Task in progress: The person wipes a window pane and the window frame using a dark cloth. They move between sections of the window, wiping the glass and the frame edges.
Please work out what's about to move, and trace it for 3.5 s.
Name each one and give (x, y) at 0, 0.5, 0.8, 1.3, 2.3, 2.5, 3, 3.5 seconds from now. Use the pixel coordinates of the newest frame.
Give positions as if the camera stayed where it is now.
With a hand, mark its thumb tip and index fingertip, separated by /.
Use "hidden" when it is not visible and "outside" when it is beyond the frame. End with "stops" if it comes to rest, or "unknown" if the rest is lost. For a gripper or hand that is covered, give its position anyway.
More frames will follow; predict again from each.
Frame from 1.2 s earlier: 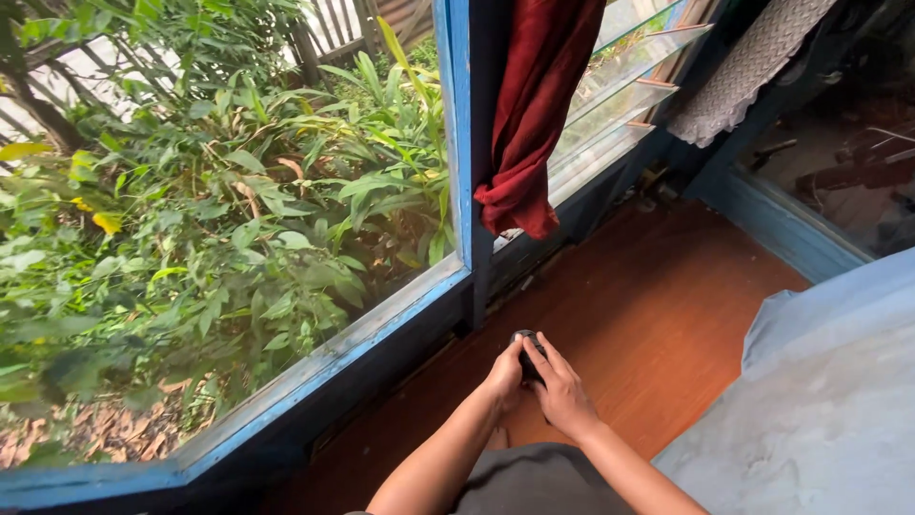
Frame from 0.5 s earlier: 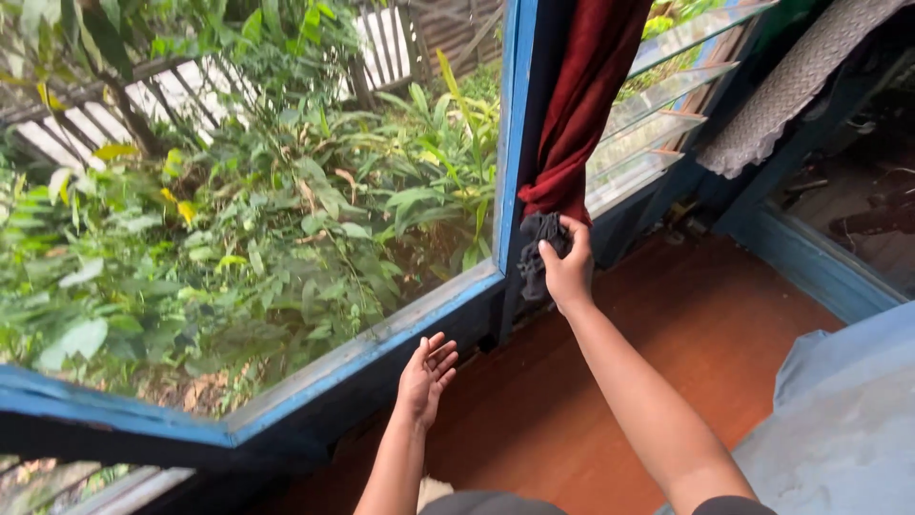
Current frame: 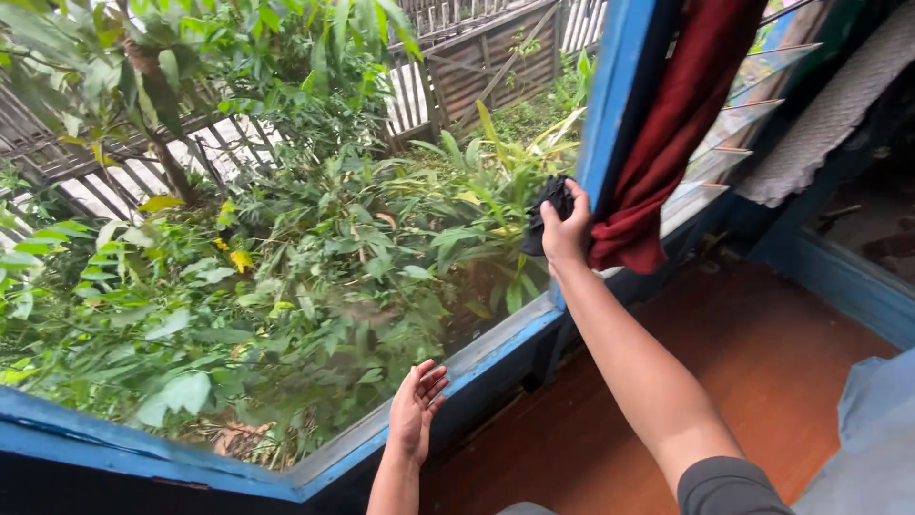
dark cloth: (549, 212) (514, 219) (502, 234) (553, 191) (565, 194) (560, 97) (500, 283) (491, 308)
left hand: (414, 369)/(432, 362) (364, 352)/(389, 347) (365, 347)/(394, 342) (455, 285)/(453, 250) (457, 272)/(458, 243) (461, 273)/(461, 244) (458, 275)/(460, 248) (451, 270)/(464, 243)
right hand: (548, 203)/(567, 181) (506, 225)/(518, 199) (472, 259)/(506, 224) (533, 190)/(565, 168) (537, 196)/(555, 180) (508, 147)/(535, 102) (510, 266)/(541, 257) (508, 281)/(522, 280)

